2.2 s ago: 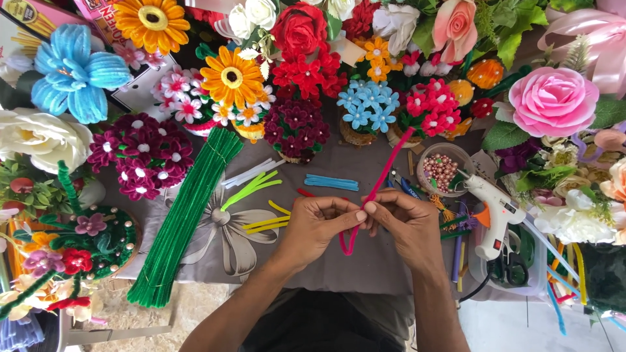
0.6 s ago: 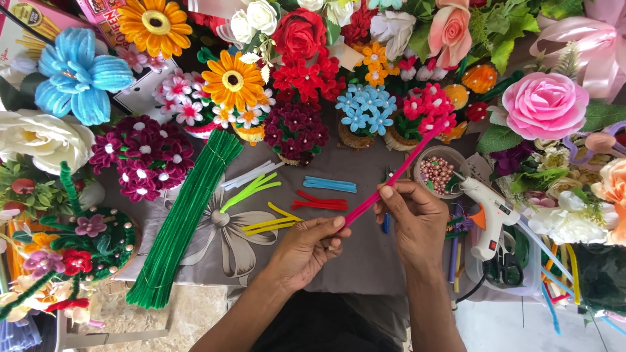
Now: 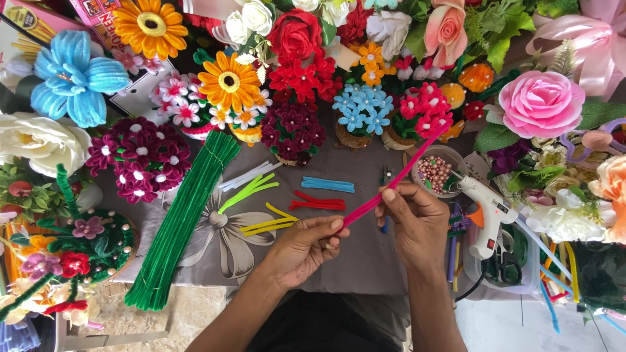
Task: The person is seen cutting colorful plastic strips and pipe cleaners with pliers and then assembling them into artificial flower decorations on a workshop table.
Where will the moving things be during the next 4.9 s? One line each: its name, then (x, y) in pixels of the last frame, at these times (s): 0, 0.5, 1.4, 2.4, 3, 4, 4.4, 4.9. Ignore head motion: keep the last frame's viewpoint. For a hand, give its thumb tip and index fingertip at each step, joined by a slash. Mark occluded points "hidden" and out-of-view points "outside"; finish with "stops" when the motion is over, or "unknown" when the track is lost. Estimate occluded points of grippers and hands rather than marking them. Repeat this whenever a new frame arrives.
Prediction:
magenta pipe cleaner: (391, 186) (396, 179) (373, 208) (376, 232) (373, 223) (364, 216) (364, 205) (353, 218)
left hand: (338, 222)/(345, 219) (342, 222)/(354, 237) (361, 213)/(378, 201) (368, 214)/(373, 211) (364, 220)/(371, 214) (368, 214)/(369, 207) (360, 212)/(361, 202) (343, 221)/(349, 217)
right hand: (387, 190)/(383, 193) (389, 188)/(384, 190) (371, 225)/(368, 231) (378, 221)/(374, 227) (384, 209)/(381, 213) (377, 198)/(376, 200) (375, 205)/(374, 201) (366, 229)/(359, 208)

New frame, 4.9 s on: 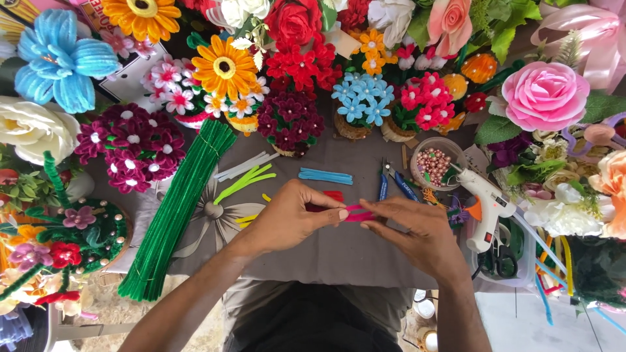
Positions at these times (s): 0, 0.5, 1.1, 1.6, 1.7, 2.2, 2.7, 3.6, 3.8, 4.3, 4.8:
magenta pipe cleaner: (354, 212) (351, 213) (352, 215) (347, 212) (350, 211) (348, 225) (350, 227) (333, 213) (335, 209) (341, 190) (349, 191)
blue-handled cutting pliers: (393, 183) (393, 183) (393, 183) (393, 183) (393, 183) (393, 183) (393, 183) (393, 183) (393, 183) (381, 215) (380, 213)
left hand: (344, 215)/(349, 210) (344, 216)/(349, 212) (343, 220)/(348, 211) (331, 220)/(336, 200) (328, 217)/(336, 205) (347, 235)/(360, 226) (347, 236)/(348, 242) (337, 194)/(358, 202) (336, 190)/(358, 199) (344, 176)/(367, 184) (352, 180)/(370, 195)
right hand: (366, 224)/(360, 202) (364, 222)/(358, 209) (371, 220)/(363, 216) (380, 218)/(374, 211) (380, 217)/(373, 210) (359, 229)/(353, 221) (358, 237)/(355, 225) (376, 208)/(416, 196) (377, 204)/(410, 197) (407, 223)/(366, 214) (407, 220)/(364, 221)

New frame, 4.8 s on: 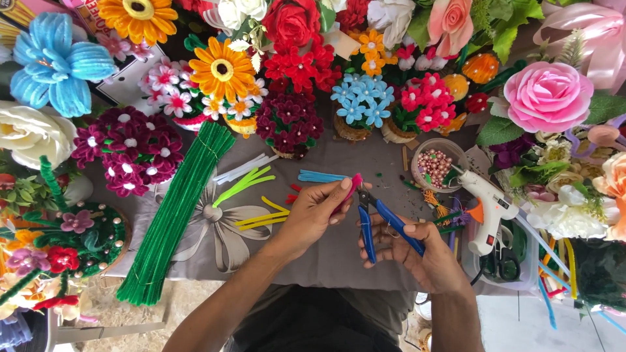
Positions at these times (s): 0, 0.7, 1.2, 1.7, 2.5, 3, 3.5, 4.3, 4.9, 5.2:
magenta pipe cleaner: (346, 194) (349, 189) (347, 185) (347, 185) (350, 194) (335, 182) (333, 196) (329, 201) (341, 229) (337, 195)
left hand: (349, 183)/(368, 198) (353, 188)/(364, 194) (350, 190)/(359, 190) (350, 189)/(358, 191) (354, 195)/(361, 200) (334, 184)/(346, 180) (326, 178)/(340, 175) (307, 185)/(319, 188) (347, 233)/(349, 237) (337, 202)/(346, 195)
right hand: (405, 223)/(362, 224) (399, 224)/(365, 220) (395, 227)/(361, 221) (392, 226)/(356, 226) (388, 218)/(364, 249) (374, 235)/(362, 232) (347, 222)/(352, 213) (352, 221)/(359, 212) (363, 230)/(364, 218) (375, 227)/(353, 230)

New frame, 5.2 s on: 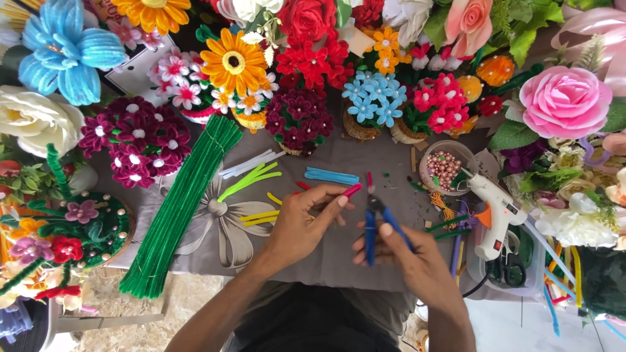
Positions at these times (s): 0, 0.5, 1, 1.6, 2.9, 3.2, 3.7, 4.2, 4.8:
magenta pipe cleaner: (346, 194) (351, 196) (350, 199) (331, 217) (323, 230) (340, 224) (359, 215) (370, 207) (366, 195)
blue-handled cutting pliers: (379, 223) (373, 222) (375, 226) (369, 232) (388, 246) (404, 189) (394, 186) stops
left hand: (345, 200)/(354, 193) (350, 202)/(357, 197) (349, 206)/(357, 199) (350, 204)/(356, 204) (342, 211)/(347, 210) (354, 197)/(361, 196) (366, 186)/(372, 183) (370, 186)/(374, 179) (280, 212)/(280, 201)
right hand: (383, 227)/(360, 229) (378, 227)/(352, 230) (376, 226)/(356, 238) (369, 233)/(359, 259) (394, 235)/(384, 262) (397, 195)/(409, 186) (382, 194)/(409, 178) (367, 204)/(367, 206) (367, 195)/(379, 189)

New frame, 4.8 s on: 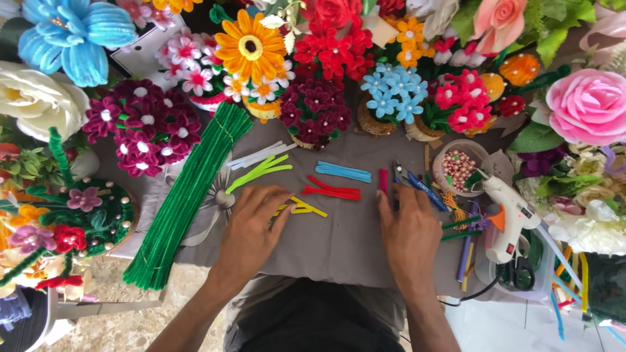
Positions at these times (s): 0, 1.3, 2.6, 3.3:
left hand: (293, 207)/(294, 196) (262, 215)/(264, 208) outside outside
right hand: (381, 193)/(393, 188) (284, 212)/(284, 205) (221, 323)/(210, 310) (234, 321)/(229, 307)

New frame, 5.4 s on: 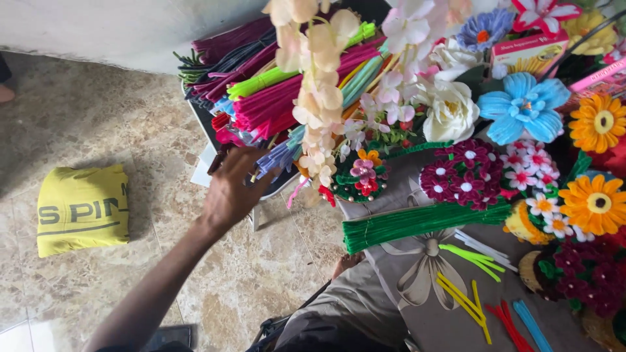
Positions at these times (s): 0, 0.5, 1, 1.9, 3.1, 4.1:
left hand: (277, 169)/(271, 153) (279, 167)/(281, 159) (273, 162)/(276, 159) (276, 164)/(274, 159) (276, 174)/(277, 172) (273, 172)/(272, 172)
right hand: (339, 343)/(309, 303) (207, 287)/(167, 247) (309, 347)/(292, 324) (276, 306)/(281, 299) (277, 301)/(287, 301) (287, 188)/(284, 178)

